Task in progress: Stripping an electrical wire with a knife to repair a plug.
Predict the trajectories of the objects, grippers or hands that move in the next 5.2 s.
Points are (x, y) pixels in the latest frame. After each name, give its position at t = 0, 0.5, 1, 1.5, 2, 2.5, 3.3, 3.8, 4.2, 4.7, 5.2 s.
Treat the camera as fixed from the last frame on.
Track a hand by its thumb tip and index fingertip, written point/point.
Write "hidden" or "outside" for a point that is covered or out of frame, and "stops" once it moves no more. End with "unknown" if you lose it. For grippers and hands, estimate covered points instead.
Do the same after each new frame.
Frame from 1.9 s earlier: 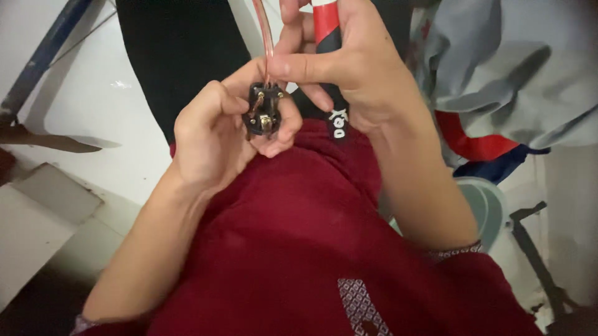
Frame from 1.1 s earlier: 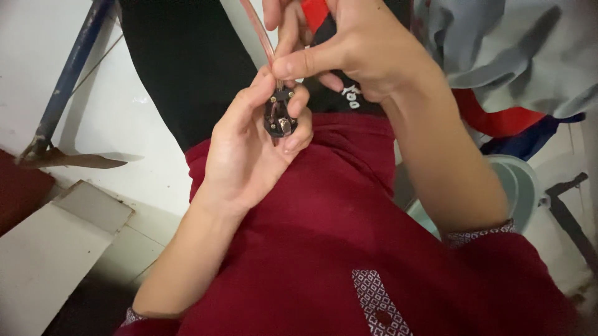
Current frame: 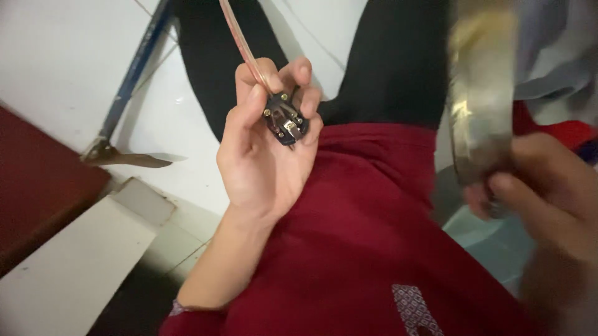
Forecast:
black electrical plug with copper-colored cord: (285, 119) (280, 126) (292, 133) (302, 134) (344, 146) (284, 122) (291, 128) (313, 134) (298, 128) (291, 126) (304, 132)
kitchen knife with red and black handle: (483, 131) (431, 187) (430, 193) (428, 194) (448, 211) (419, 164) (418, 172) (437, 195) (414, 180) (411, 181) (419, 187)
left hand: (255, 91)/(270, 102) (242, 105)/(257, 113) (259, 114)/(271, 118) (280, 126)/(274, 118) (340, 174)/(335, 157) (250, 103)/(261, 110) (266, 114)/(273, 113) (301, 130)/(295, 122) (279, 123)/(276, 116) (266, 109)/(273, 111) (289, 122)/(284, 118)
right hand: (495, 183)/(472, 175) (469, 216)/(446, 196) (462, 213)/(438, 195) (456, 212)/(444, 197) (477, 200)/(431, 192) (451, 206)/(427, 186) (457, 201)/(429, 173) (457, 187)/(424, 170) (441, 195)/(416, 177) (444, 208)/(417, 183) (447, 215)/(419, 186)

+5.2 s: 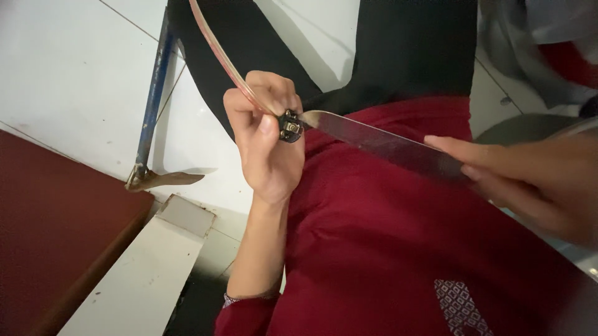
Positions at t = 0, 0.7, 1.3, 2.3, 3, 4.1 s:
black electrical plug with copper-colored cord: (290, 126) (293, 127) (261, 122) (269, 129) (291, 131) (278, 128)
kitchen knife with red and black handle: (434, 161) (430, 171) (428, 161) (438, 167) (437, 184) (431, 158)
left hand: (272, 120)/(269, 117) (278, 126)/(278, 122) (229, 113)/(239, 113) (245, 124)/(246, 121) (286, 136)/(273, 126) (258, 122)/(253, 120)
right hand: (468, 186)/(434, 160) (466, 180)/(429, 166) (493, 202)/(458, 166) (498, 198)/(455, 174) (497, 177)/(459, 168) (485, 191)/(450, 163)

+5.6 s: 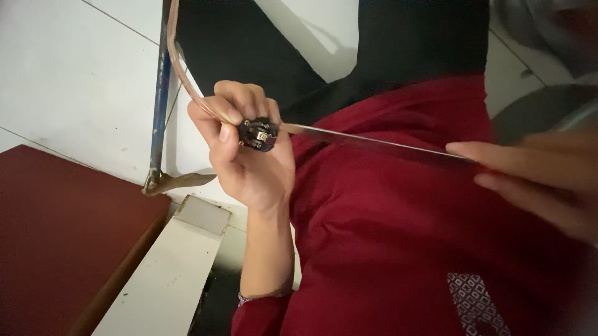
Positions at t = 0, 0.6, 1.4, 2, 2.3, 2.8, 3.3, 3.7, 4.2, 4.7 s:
black electrical plug with copper-colored cord: (259, 133) (262, 134) (271, 137) (280, 147) (276, 143) (276, 140) (274, 142) (266, 140) (270, 140) (273, 141)
kitchen knife with red and black handle: (432, 154) (430, 152) (426, 167) (438, 183) (428, 179) (423, 173) (427, 175) (426, 168) (422, 170) (421, 176)
left hand: (230, 129)/(235, 125) (236, 128)/(240, 124) (250, 134)/(245, 130) (271, 155)/(261, 145) (257, 147)/(249, 137) (260, 139)/(251, 135) (253, 141)/(250, 136) (243, 132)/(244, 131) (251, 132)/(246, 129) (257, 139)/(252, 133)
right hand: (481, 190)/(450, 156) (485, 187)/(447, 154) (471, 183)/(438, 155) (480, 175)/(450, 166) (473, 191)/(439, 159) (471, 200)/(438, 175) (470, 183)/(434, 156) (472, 193)/(441, 161) (468, 205)/(438, 171) (465, 186)/(436, 166)

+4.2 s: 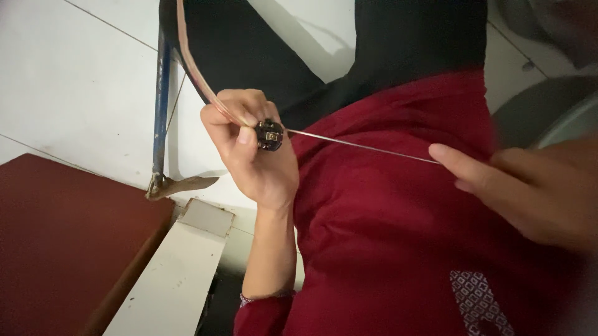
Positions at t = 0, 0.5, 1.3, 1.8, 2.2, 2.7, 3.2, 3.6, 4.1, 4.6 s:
black electrical plug with copper-colored cord: (270, 134) (274, 135) (274, 138) (267, 141) (265, 138) (274, 142) (273, 145) (278, 151) (259, 139) (265, 140)
kitchen knife with red and black handle: (425, 161) (424, 166) (423, 158) (425, 166) (424, 163) (422, 178) (422, 175) (432, 183) (422, 167) (418, 161)
left hand: (250, 127)/(245, 125) (257, 134)/(252, 128) (250, 133)/(249, 127) (243, 134)/(236, 120) (245, 132)/(239, 126) (263, 140)/(250, 132) (255, 143)/(246, 134) (272, 155)/(259, 147) (236, 134)/(234, 130) (244, 132)/(241, 128)
right hand: (473, 194)/(442, 161) (470, 175)/(440, 155) (465, 204)/(429, 173) (470, 203)/(432, 163) (475, 201)/(437, 161) (470, 184)/(438, 164) (466, 195)/(431, 167) (460, 168)/(433, 171) (466, 197)/(428, 163) (464, 198)/(431, 158)

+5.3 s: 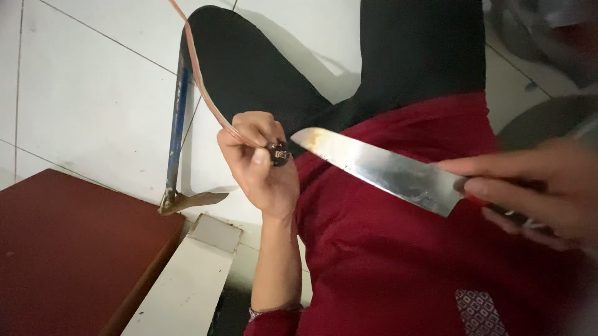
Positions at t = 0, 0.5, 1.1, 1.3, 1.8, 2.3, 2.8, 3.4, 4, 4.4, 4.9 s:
kitchen knife with red and black handle: (426, 187) (420, 180) (421, 188) (415, 185) (415, 174) (410, 186) (413, 188) (412, 198) (414, 180) (414, 178) (414, 184)
left hand: (266, 151)/(260, 147) (256, 144)/(256, 140) (271, 144)/(265, 139) (265, 145)/(259, 136) (259, 140)/(256, 136) (273, 149)/(266, 142) (261, 154)/(252, 149) (275, 159)/(263, 151) (259, 152)/(254, 146) (262, 153)/(257, 149) (263, 158)/(256, 153)
right hand: (462, 184)/(439, 174) (463, 205)/(426, 174) (444, 171)/(428, 165) (444, 181)/(427, 175) (460, 215)/(413, 180) (451, 195)/(416, 172) (454, 211)/(419, 181) (453, 195)/(430, 182) (466, 222)/(425, 191) (469, 218)/(434, 191) (468, 224)/(429, 194)

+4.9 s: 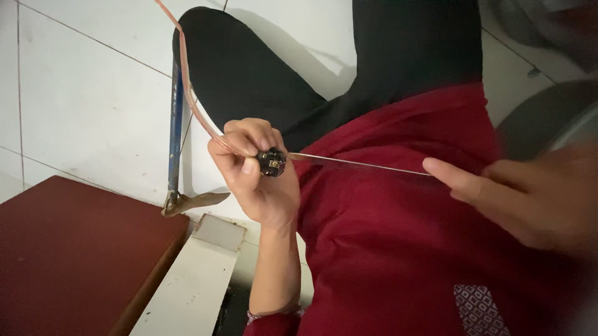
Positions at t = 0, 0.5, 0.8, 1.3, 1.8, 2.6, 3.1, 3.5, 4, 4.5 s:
kitchen knife with red and black handle: (416, 174) (412, 184) (417, 196) (412, 177) (406, 186) (413, 190) (407, 197) (411, 209) (406, 193) (405, 180)
left hand: (253, 158)/(247, 153) (267, 157)/(257, 148) (268, 161)/(257, 152) (252, 157)/(246, 153) (263, 152)/(255, 148) (254, 157)/(248, 149) (261, 160)/(250, 154) (272, 166)/(259, 160) (240, 148)/(236, 142) (251, 152)/(240, 150)
right hand: (473, 212)/(431, 183) (462, 206)/(425, 184) (448, 183)/(429, 178) (463, 218)/(418, 187) (455, 199)/(418, 174) (465, 210)/(428, 185) (446, 214)/(413, 185) (443, 193)/(417, 189) (450, 212)/(417, 186) (452, 218)/(399, 187)

